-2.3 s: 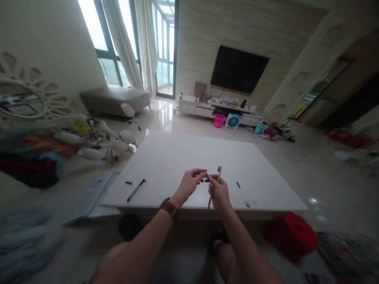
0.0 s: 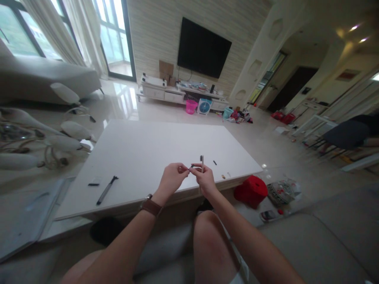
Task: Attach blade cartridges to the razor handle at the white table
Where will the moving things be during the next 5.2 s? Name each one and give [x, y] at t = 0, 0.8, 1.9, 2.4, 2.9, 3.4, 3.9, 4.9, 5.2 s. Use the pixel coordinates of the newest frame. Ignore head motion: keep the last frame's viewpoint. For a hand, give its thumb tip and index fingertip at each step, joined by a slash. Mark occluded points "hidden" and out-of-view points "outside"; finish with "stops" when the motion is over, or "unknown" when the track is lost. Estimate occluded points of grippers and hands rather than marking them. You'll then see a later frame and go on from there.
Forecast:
pale toothbrush with dark bristles: [202, 171] [215, 163] hidden hidden hidden [190, 175] stops
green and black blade cartridge: [194, 166] hidden [215, 162] stops
green and black blade cartridge: [94, 185] [94, 185] [94, 185] [94, 185] [94, 185] [93, 186] [115, 181] [165, 168] [166, 168]
left hand: [189, 172]/[189, 173] [191, 181]/[196, 176] [198, 175]/[202, 173] [197, 172]/[199, 170] [194, 168]/[197, 166] [186, 161]/[189, 159] [155, 154]/[153, 150] [161, 161]/[168, 158] [162, 162]/[166, 160]
right hand: [189, 168]/[192, 166] [211, 165]/[211, 165] unknown

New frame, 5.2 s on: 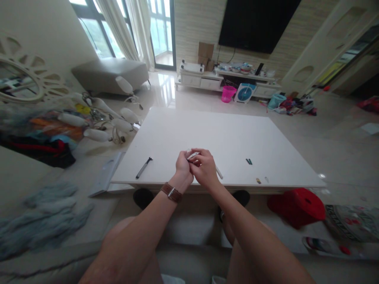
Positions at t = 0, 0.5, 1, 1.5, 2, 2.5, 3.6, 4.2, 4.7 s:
green and black blade cartridge: [192, 159] [191, 161] [191, 162] [191, 162] [191, 162] [190, 162] [193, 153] [208, 152] [208, 151]
left hand: [189, 152]/[193, 151] [189, 153]/[192, 151] [188, 153]/[191, 152] [189, 154]/[190, 152] [189, 153]/[191, 152] [189, 154]/[191, 153] [171, 143]/[173, 143] [145, 146]/[143, 146] unknown
right hand: [191, 162]/[188, 163] [190, 163]/[187, 164] [190, 163]/[187, 162] [190, 163]/[187, 162] [190, 163]/[187, 163] [190, 164]/[187, 164] [194, 155]/[194, 156] [207, 153]/[207, 153] [208, 153]/[208, 153]

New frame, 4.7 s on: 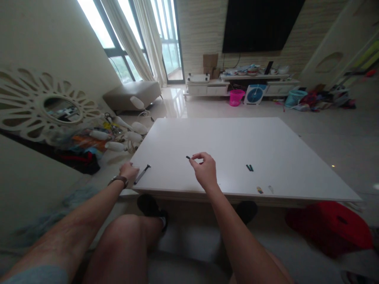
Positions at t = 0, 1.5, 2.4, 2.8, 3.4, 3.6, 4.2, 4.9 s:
black and silver razor handle: [142, 174] [175, 160] [178, 160] [176, 160] [177, 161] [178, 160] [177, 161] [175, 160]
green and black blade cartridge: [188, 158] [198, 152] [194, 158] [194, 158] [196, 156] [197, 156] [195, 156] [193, 156]
right hand: [192, 160]/[192, 160] [196, 155]/[201, 154] [194, 160]/[195, 158] [195, 160]/[196, 157] [196, 158]/[202, 156] [194, 156]/[202, 156] [193, 158]/[202, 155] [190, 157]/[197, 155]

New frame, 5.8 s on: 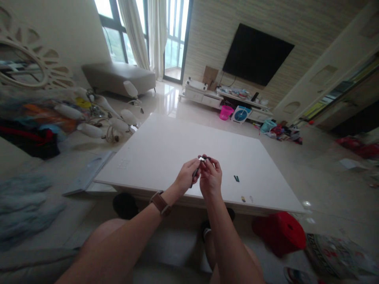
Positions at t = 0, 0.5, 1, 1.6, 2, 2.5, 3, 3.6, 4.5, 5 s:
green and black blade cartridge: [205, 158] [204, 158] [204, 159] [203, 159] [202, 159] [203, 158] [202, 159] [200, 160] [202, 161] [197, 159]
left hand: [202, 160]/[200, 169] [205, 161]/[204, 169] [205, 161]/[204, 169] [204, 162]/[203, 170] [205, 162]/[202, 170] [204, 161]/[202, 170] [203, 161]/[201, 172] [201, 162]/[202, 169] [205, 163]/[203, 170] [196, 159]/[193, 171]
right hand: [206, 160]/[210, 161] [207, 161]/[208, 162] [209, 161]/[209, 163] [208, 161]/[208, 163] [208, 162]/[208, 162] [208, 162]/[208, 163] [207, 162]/[208, 163] [204, 164]/[206, 165] [209, 161]/[203, 156] [196, 164]/[192, 160]

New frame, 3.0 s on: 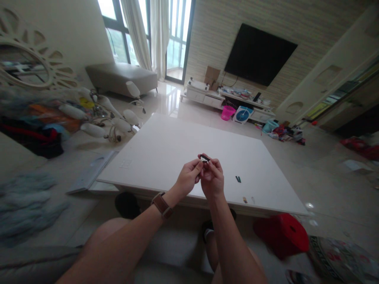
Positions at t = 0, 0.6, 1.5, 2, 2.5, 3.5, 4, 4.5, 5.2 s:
black and silver razor handle: [200, 172] [200, 168] [201, 169] [196, 178] [195, 181] stops
green and black blade cartridge: [204, 159] [202, 160] [204, 161] [199, 159] [196, 162] stops
left hand: [205, 161]/[202, 172] [203, 162]/[204, 169] [207, 162]/[205, 170] [198, 159]/[195, 171] [195, 162]/[189, 174] stops
right hand: [209, 162]/[210, 164] [206, 164]/[208, 165] [211, 161]/[205, 156] [198, 164]/[194, 160] [190, 169]/[192, 168] stops

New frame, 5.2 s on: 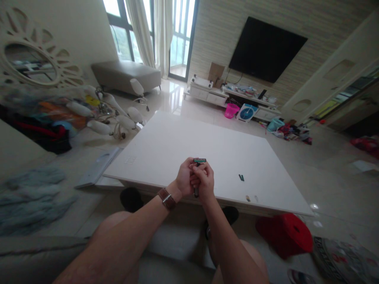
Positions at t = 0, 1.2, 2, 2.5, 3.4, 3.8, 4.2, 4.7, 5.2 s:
pale toothbrush with dark bristles: hidden hidden [101, 187] [101, 187] [193, 176] [178, 176] [136, 165] [48, 164] [4, 162]
black and silver razor handle: [197, 179] [193, 185] [138, 181] [140, 177] [143, 184] [143, 181] [137, 189] [144, 183] [146, 187]
green and black blade cartridge: [200, 160] [204, 169] [151, 164] [150, 162] [156, 172] [150, 169] [146, 171] [151, 177] [153, 180]
left hand: [198, 160]/[192, 171] [204, 164]/[198, 176] [144, 178]/[156, 171] [146, 174]/[149, 172] [151, 181]/[154, 179] [148, 177]/[152, 177] [146, 178]/[152, 181] [147, 188]/[152, 188] [149, 188]/[150, 194]
right hand: [193, 166]/[194, 166] [194, 170]/[193, 165] [138, 163]/[143, 163] [175, 189]/[178, 171] [208, 185]/[209, 178] [200, 181]/[199, 179] [180, 171]/[178, 171] [156, 174]/[155, 179] [153, 179]/[157, 186]

